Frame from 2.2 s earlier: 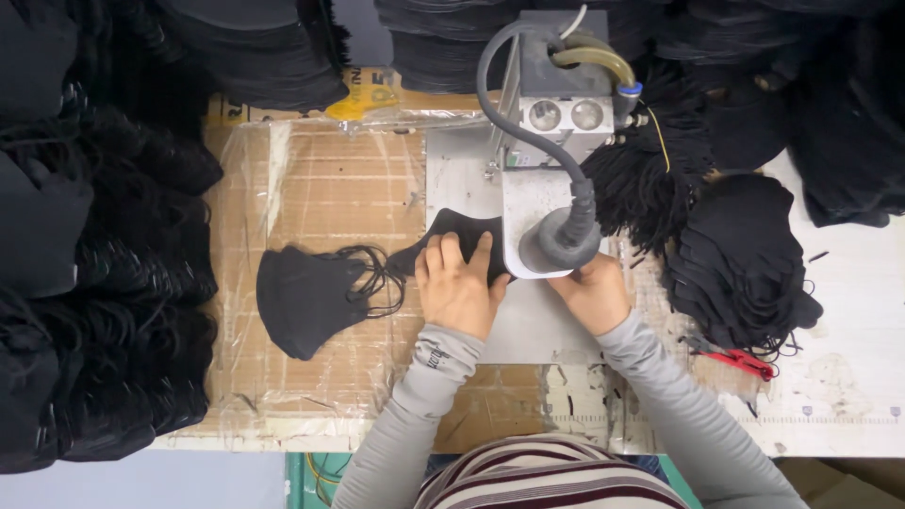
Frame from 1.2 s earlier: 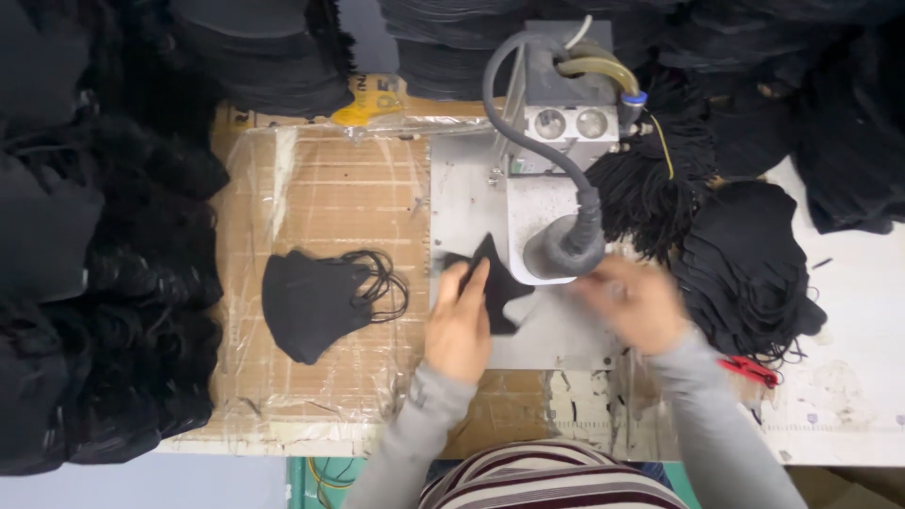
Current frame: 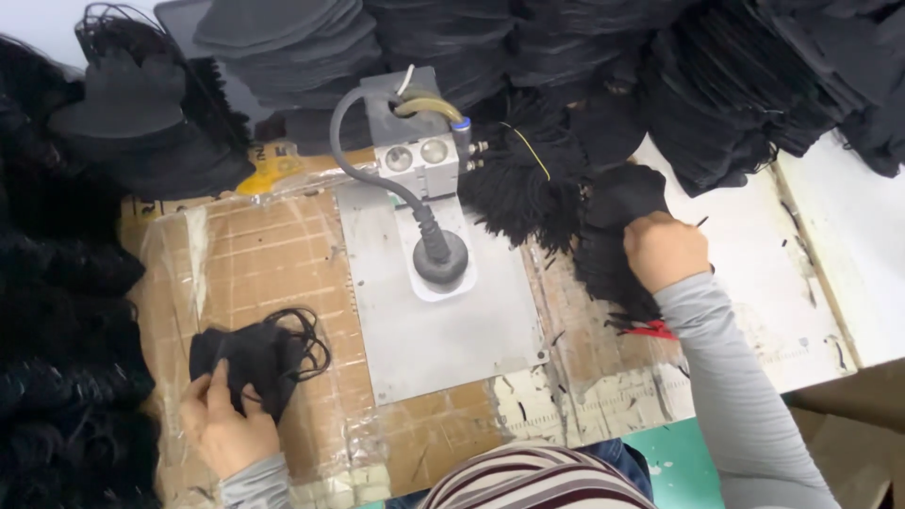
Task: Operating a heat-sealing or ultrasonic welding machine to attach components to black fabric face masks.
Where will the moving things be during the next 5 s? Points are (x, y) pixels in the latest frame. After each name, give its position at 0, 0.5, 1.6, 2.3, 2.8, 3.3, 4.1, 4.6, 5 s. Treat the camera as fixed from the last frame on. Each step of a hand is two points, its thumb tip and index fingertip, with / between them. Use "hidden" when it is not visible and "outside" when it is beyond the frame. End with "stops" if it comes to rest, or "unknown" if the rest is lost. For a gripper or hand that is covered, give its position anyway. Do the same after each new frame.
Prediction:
black fabric face mask: (247, 362) (249, 380) stops
black fabric face mask: (626, 205) (640, 202) (492, 352) (508, 354) (487, 373) (443, 348) (417, 314) (417, 315) (405, 299)
left hand: (251, 393)/(226, 368) (257, 420)/(222, 405) (465, 370)/(448, 319) (443, 376)/(408, 341) (491, 416)/(479, 385) (433, 393)/(433, 368) (460, 340)/(432, 297) (457, 338)/(429, 294) (450, 326)/(420, 284)
right hand: (625, 231)/(636, 235) (646, 242)/(652, 235) (624, 386)/(609, 377) (526, 385)/(543, 371) (498, 401)/(508, 387) (523, 252)/(505, 239) (477, 291)/(475, 279) (466, 293)/(463, 277) (512, 309)/(500, 297)

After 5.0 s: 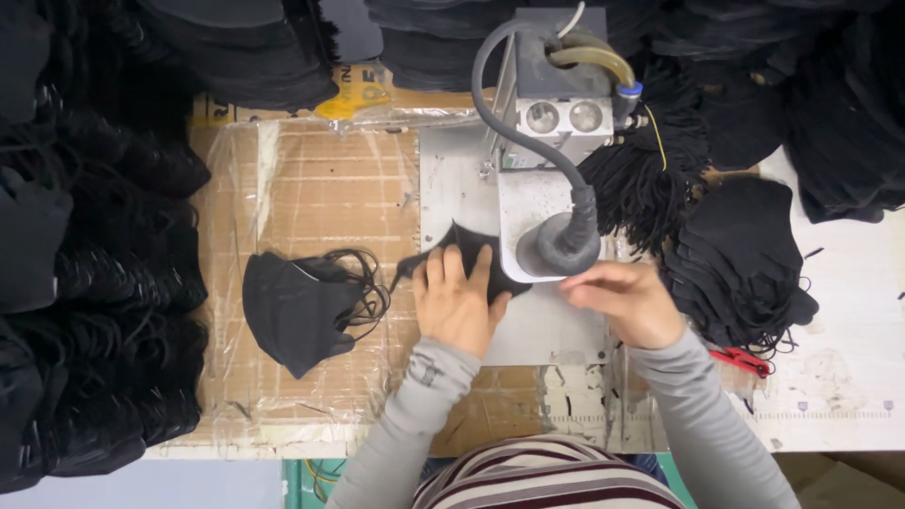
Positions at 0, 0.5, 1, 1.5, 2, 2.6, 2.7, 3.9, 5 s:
black fabric face mask: (467, 260) (464, 244) (462, 238) (498, 281) (300, 302) hidden hidden hidden hidden
stack of black face masks: outside outside outside outside outside outside outside (762, 245) (736, 251)
black elastic ear loop: (563, 286) (553, 290) (543, 295) (534, 299) hidden hidden hidden hidden hidden
left hand: (506, 299)/(486, 248) (506, 281)/(484, 229) (503, 274)/(484, 224) (476, 299)/(480, 264) (285, 329)/(274, 298) (734, 167)/(704, 144) (791, 88)/(714, 100) (737, 210)/(711, 192) (724, 224)/(696, 170)
right hand: (579, 296)/(568, 281) (544, 274)/(545, 252) (536, 264)/(540, 246) (554, 280)/(553, 264) (608, 310)/(604, 297) outside outside (704, 310)/(754, 249) (868, 181)/(887, 152)

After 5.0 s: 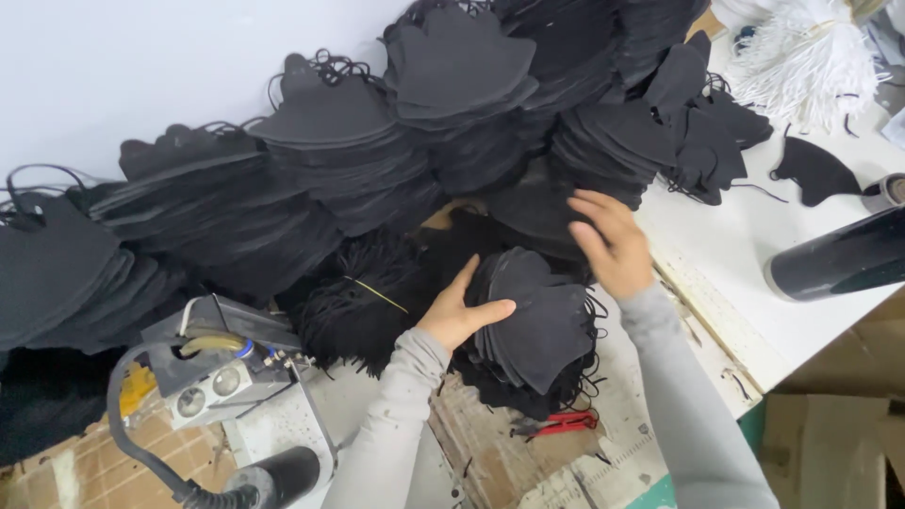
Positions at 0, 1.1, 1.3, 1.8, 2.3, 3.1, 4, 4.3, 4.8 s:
stack of black face masks: (534, 318) (553, 298) stops
black fabric face mask: hidden hidden hidden (374, 461) (335, 467) (334, 460) (311, 431) stops
left hand: (508, 308)/(480, 261) (511, 326)/(488, 283) (476, 459)/(461, 428) outside/(363, 508) (377, 483)/(358, 442) (382, 472)/(345, 435) (360, 441)/(319, 412) stops
right hand: (578, 228)/(576, 201) (569, 339)/(568, 327) (568, 391)/(573, 381) (414, 406)/(407, 406) (405, 348)/(396, 342) (395, 404)/(384, 391) (410, 401)/(400, 384) (406, 400)/(392, 379) (406, 401)/(392, 383)

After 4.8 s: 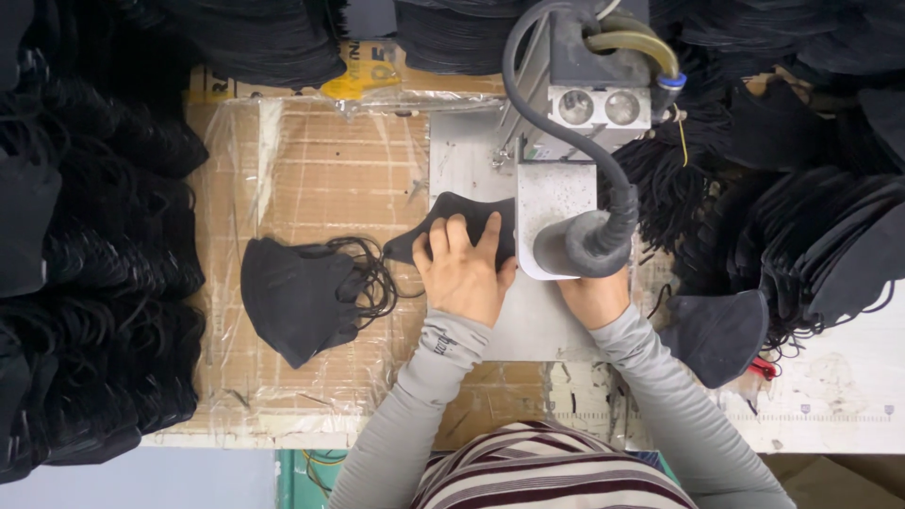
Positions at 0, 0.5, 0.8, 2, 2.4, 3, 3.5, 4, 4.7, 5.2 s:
black fabric face mask: (461, 229) (488, 266) (494, 305) (303, 292) stops
black fabric face mask: (720, 336) (720, 336) (720, 336) (591, 316) (587, 308) (563, 346) (545, 314) (524, 296) (479, 269) (480, 266)
left hand: (514, 263)/(493, 213) (484, 283)/(477, 231) (462, 318)/(459, 270) (583, 325)/(571, 321) (561, 341)/(559, 328) (571, 381)/(561, 339) (520, 340)/(522, 327) (509, 344)/(510, 329) (530, 310)/(516, 256) (528, 305)/(513, 250)
right hand: (558, 261)/(560, 237) (584, 272)/(588, 256) (571, 333)/(565, 286) (756, 431)/(755, 420) (575, 380)/(601, 339) (580, 368)/(584, 363) (589, 353)/(605, 339) (642, 154)/(643, 149) (553, 255)/(554, 235) (550, 252)/(549, 233)

